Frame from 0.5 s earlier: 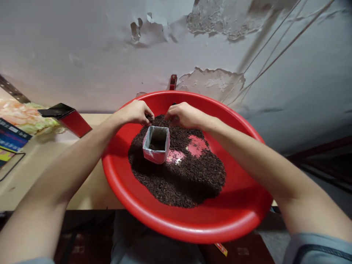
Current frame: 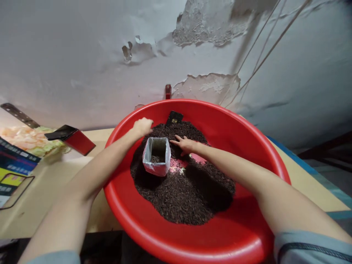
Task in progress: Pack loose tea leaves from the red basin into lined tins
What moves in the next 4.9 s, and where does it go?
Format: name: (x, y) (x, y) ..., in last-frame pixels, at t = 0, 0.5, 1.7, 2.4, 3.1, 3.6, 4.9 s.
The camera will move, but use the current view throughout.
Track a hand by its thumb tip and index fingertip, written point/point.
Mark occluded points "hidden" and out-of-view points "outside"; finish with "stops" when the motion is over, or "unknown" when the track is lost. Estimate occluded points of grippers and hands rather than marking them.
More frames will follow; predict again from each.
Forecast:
loose dark tea leaves: (183, 183) (183, 183) (183, 183) (182, 172) (181, 185) (175, 198) (187, 183)
left hand: (152, 132)/(153, 126) (152, 144)/(151, 144) (134, 190)/(145, 184) (128, 173)/(136, 174) unknown
right hand: (183, 155)/(171, 142) (180, 141)/(175, 140) (204, 220)/(174, 197) (184, 180)/(174, 178) (171, 169)/(162, 167) (198, 228)/(169, 219) (194, 164)/(188, 159)

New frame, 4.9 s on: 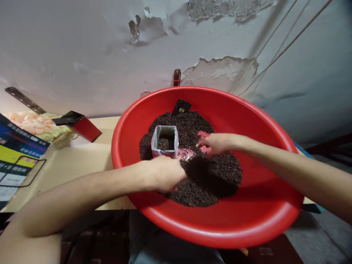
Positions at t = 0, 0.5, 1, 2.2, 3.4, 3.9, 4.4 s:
loose dark tea leaves: (195, 169) (195, 169) (205, 185) (171, 129) (182, 125) stops
left hand: (175, 188)/(179, 181) (203, 213)/(199, 186) (202, 215)/(195, 200) (167, 139)/(169, 127) (229, 176)/(199, 165) (224, 162)/(208, 168) (196, 210)/(202, 174)
right hand: (202, 152)/(196, 147) (223, 190)/(204, 167) unknown

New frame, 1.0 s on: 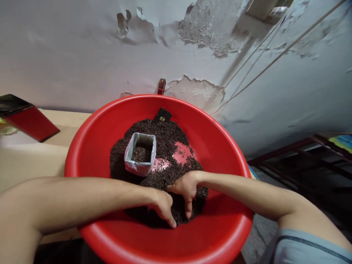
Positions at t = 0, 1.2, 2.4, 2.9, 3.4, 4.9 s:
loose dark tea leaves: (177, 202) (149, 140) (161, 140) (161, 140) (161, 140) (178, 194)
left hand: (170, 237)/(165, 217) (143, 150)/(147, 137) (203, 204)/(175, 187) (201, 189)/(183, 191) (165, 231)/(174, 188) (175, 204)/(173, 175)

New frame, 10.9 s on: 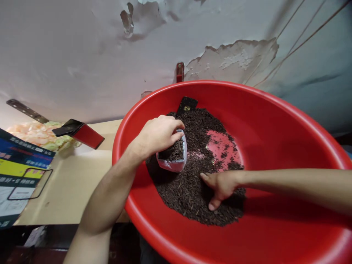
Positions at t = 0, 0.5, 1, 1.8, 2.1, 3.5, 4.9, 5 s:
loose dark tea leaves: (208, 189) (203, 178) (175, 134) (198, 181) (198, 181) (208, 165) (176, 133) (174, 135)
left hand: (179, 133)/(181, 131) (173, 129)/(175, 130) (161, 114)/(165, 111) (197, 142)/(187, 127) (189, 141)/(180, 125) (190, 143)/(180, 124) (156, 106)/(165, 107) (157, 107)/(166, 108)
right hand: (215, 210)/(199, 178) (215, 191)/(200, 182) (173, 144)/(166, 135) (212, 142)/(198, 143) (216, 151)/(199, 154) (219, 168)/(209, 163) (175, 140)/(170, 138) (175, 140)/(168, 143)

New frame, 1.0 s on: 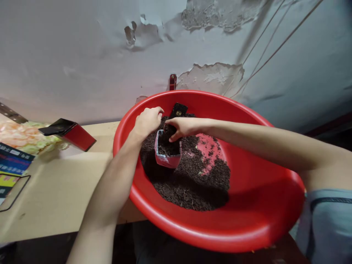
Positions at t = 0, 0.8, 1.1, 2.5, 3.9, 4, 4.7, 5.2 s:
loose dark tea leaves: (170, 134) (191, 177) (191, 177) (199, 162) (173, 131) (172, 133) (174, 140) (168, 145)
left hand: (160, 114)/(163, 113) (192, 138)/(182, 127) (184, 138)/(175, 125) (185, 141)/(176, 124) (158, 107)/(163, 109) (158, 107)/(164, 110) stops
right hand: (170, 140)/(164, 133) (203, 139)/(191, 141) (206, 148)/(192, 151) (208, 163)/(200, 160) (173, 136)/(169, 135) (173, 137)/(167, 139) (173, 142)/(168, 146) (166, 148)/(163, 150)

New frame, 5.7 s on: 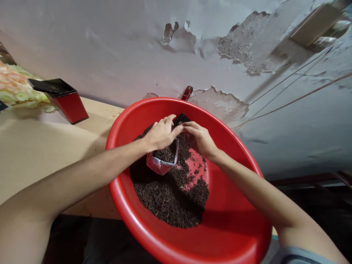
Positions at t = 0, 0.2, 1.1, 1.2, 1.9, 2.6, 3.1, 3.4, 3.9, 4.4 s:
loose dark tea leaves: (171, 192) (171, 192) (174, 137) (175, 137) (185, 154) (182, 131) (174, 136) (173, 186) (189, 159) (179, 135)
left hand: (181, 126)/(175, 116) (186, 151)/(178, 131) (171, 109)/(167, 112) (173, 111)/(170, 114) (183, 149)/(176, 134) (171, 110)/(168, 112) (176, 120)/(170, 119) (182, 151)/(175, 134) (181, 128)/(173, 121) (168, 110)/(162, 118)
right hand: (185, 131)/(176, 128) (187, 142)/(189, 133) (174, 140)/(168, 138) (175, 139)/(168, 140) (186, 156)/(186, 147) (179, 138)/(176, 132) (181, 134)/(171, 135) (187, 161)/(186, 157) (184, 164)/(185, 165) (172, 135)/(163, 133)

